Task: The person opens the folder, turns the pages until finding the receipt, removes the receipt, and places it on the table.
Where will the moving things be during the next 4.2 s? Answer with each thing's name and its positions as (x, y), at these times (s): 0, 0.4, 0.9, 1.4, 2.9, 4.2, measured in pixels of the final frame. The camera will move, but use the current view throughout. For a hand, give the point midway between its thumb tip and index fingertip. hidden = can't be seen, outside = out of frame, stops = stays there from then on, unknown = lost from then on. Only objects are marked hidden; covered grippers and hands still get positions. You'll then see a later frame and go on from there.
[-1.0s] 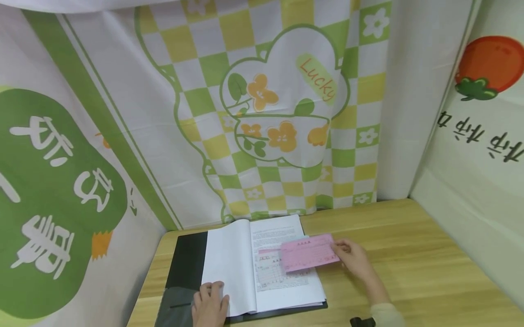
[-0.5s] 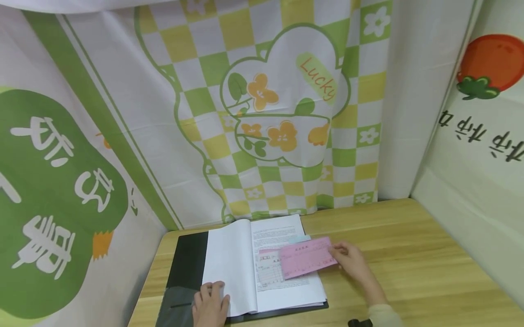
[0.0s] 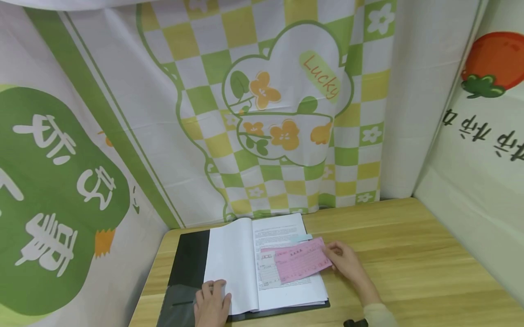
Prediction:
pink receipt: hidden hidden hidden (324, 249) (360, 253) (369, 259)
right hand: (326, 247) (324, 246) (325, 243) (338, 241) (384, 242) (398, 252)

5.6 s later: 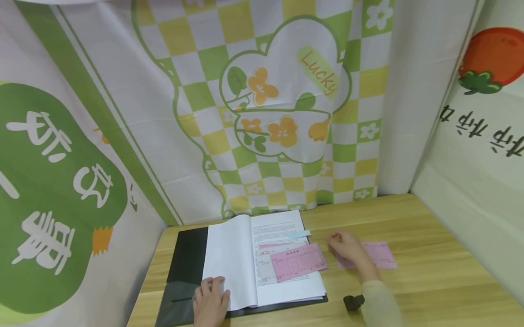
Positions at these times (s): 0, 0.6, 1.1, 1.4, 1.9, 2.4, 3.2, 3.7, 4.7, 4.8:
pink receipt: (298, 262) (298, 262) (297, 262) (297, 263) (297, 263) (294, 262) (297, 260) (303, 255) (331, 246) (336, 246)
right hand: (330, 239) (321, 245) (317, 248) (316, 248) (315, 248) (312, 245) (315, 242) (322, 239) (353, 239) (357, 240)

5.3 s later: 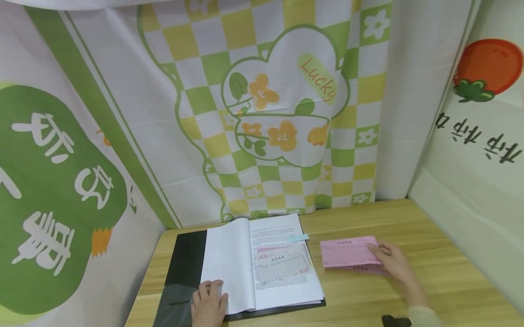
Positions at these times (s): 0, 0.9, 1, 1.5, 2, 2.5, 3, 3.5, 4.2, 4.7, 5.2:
pink receipt: (350, 252) (362, 262) stops
right hand: (371, 245) (383, 257) (383, 258) (387, 257) (390, 256) (394, 255) (373, 252) (335, 251) (315, 256) stops

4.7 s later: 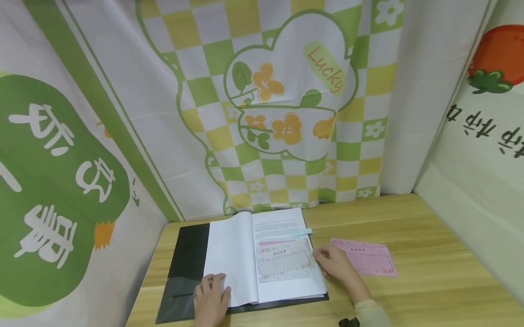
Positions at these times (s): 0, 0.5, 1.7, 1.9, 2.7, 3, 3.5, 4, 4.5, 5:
white receipt: (284, 260) (284, 260) (281, 260) (282, 261) (283, 260) (283, 260) (289, 256) (301, 253) (312, 252) (325, 251)
right hand: (317, 250) (314, 252) (306, 256) (305, 256) (304, 255) (305, 255) (311, 249) (324, 247) (333, 246) (347, 246)

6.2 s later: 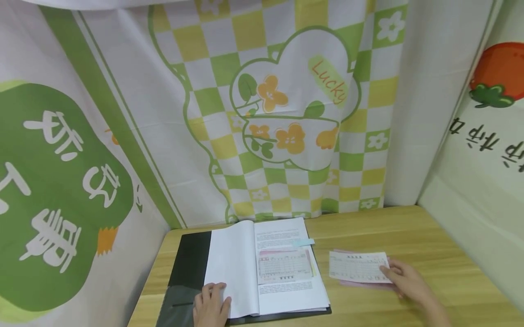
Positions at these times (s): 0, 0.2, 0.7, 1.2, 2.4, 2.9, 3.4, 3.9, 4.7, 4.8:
white receipt: (359, 267) (361, 269) (362, 270) (367, 269) stops
right hand: (384, 264) (386, 266) (386, 266) (392, 265) (335, 259) (324, 255) (313, 253) (308, 252) (309, 257) (311, 256)

